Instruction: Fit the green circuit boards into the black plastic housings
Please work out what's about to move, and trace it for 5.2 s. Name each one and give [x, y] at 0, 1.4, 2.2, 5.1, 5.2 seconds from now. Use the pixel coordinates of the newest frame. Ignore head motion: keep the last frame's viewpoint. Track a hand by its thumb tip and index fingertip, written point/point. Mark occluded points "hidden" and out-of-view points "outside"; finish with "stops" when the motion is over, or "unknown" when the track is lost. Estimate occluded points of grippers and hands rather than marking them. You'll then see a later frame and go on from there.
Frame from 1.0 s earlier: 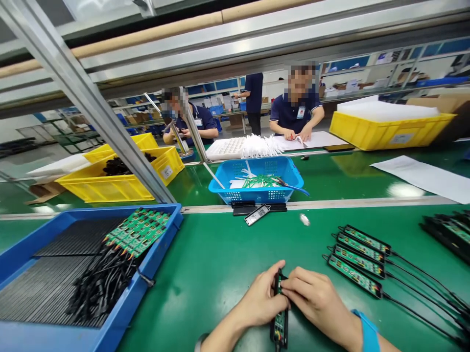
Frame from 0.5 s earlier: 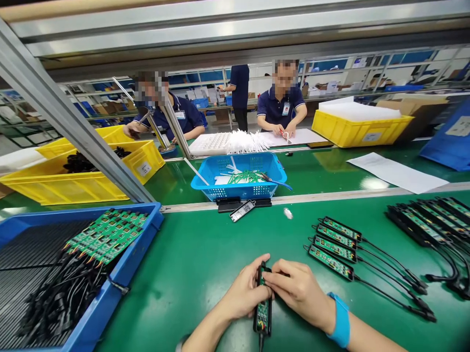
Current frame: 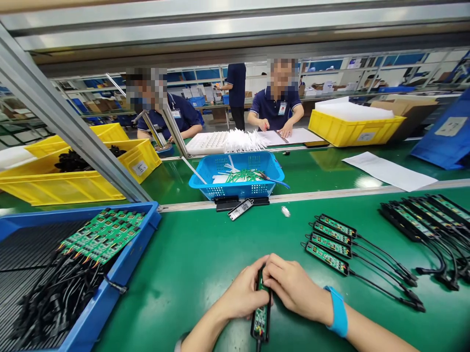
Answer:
green circuit board in black housing with cable: [261, 306] [328, 269] [333, 236] hidden hidden
row of four housed circuit boards with cables: [331, 242] [331, 242] [350, 226] hidden hidden
panel of green circuit boards with cables: [104, 234] [104, 234] hidden [88, 244] [90, 244]
left hand: [267, 296]/[274, 256] [268, 266]/[265, 251] [267, 266]/[264, 252] [111, 249]/[100, 243] [103, 245]/[91, 239]
right hand: [268, 277]/[268, 287] [337, 276]/[328, 254] [337, 236]/[357, 224] unknown

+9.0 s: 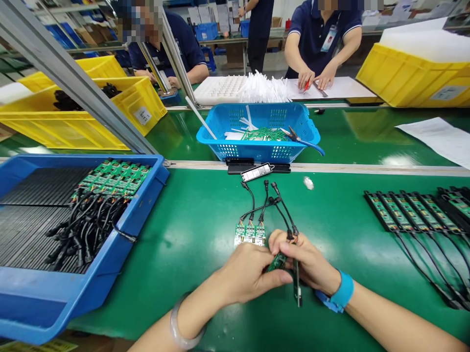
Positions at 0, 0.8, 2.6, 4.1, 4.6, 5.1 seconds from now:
panel of green circuit boards with cables: [273, 249] [266, 264] hidden hidden [173, 201] [173, 201]
panel of green circuit boards with cables: [114, 179] [114, 179] [114, 179] [114, 179] [114, 179] [160, 195]
left hand: [289, 270]/[272, 280] [267, 228]/[260, 217] unknown

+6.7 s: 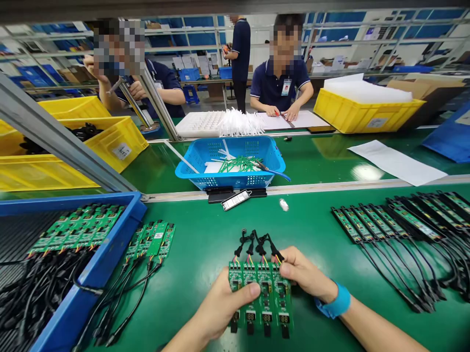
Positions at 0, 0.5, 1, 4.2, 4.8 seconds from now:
panel of green circuit boards with cables: [261, 293] [267, 308] [270, 312] hidden hidden
left hand: [259, 284]/[261, 265] [268, 299]/[271, 282] [267, 304]/[277, 298] unknown
right hand: [279, 267]/[291, 280] [275, 271]/[278, 285] [267, 271]/[270, 287] outside outside

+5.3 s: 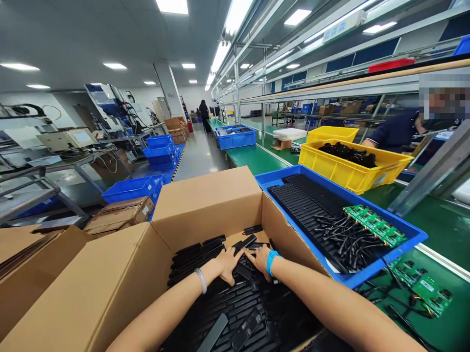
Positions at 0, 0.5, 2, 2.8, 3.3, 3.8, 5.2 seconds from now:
bunch of black plastic housings: [246, 266] [243, 265] [246, 263] [256, 212] outside outside outside
left hand: [232, 289]/[245, 248] [236, 288]/[243, 247] [236, 283]/[242, 241] [238, 220]/[247, 181] outside outside [451, 314]/[434, 310]
right hand: [261, 280]/[249, 256] [251, 286]/[233, 256] [266, 283]/[240, 245] [273, 230]/[247, 187] outside outside unknown

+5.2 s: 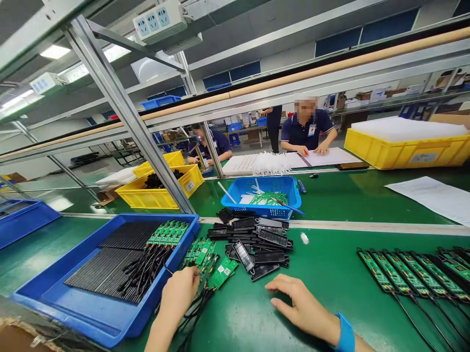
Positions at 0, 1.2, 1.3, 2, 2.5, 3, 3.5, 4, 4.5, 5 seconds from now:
single green circuit board with cable: [207, 268] [284, 270] [283, 276] [276, 276] [273, 278] [276, 289] [277, 288] [272, 279] stops
left hand: [193, 275]/[196, 276] [275, 270]/[284, 270] [277, 277]/[280, 268] [272, 276]/[265, 260] [275, 276]/[265, 259] [279, 281]/[269, 264] [265, 267]/[270, 270] [272, 275]/[261, 256] stops
right hand: [274, 301]/[264, 294] [287, 283]/[280, 278] [289, 287]/[284, 277] [294, 296]/[287, 280] [291, 295]/[285, 280] [282, 294]/[285, 316] [283, 293]/[277, 290] [285, 294]/[295, 313] [288, 291]/[283, 277] [288, 292]/[282, 277]

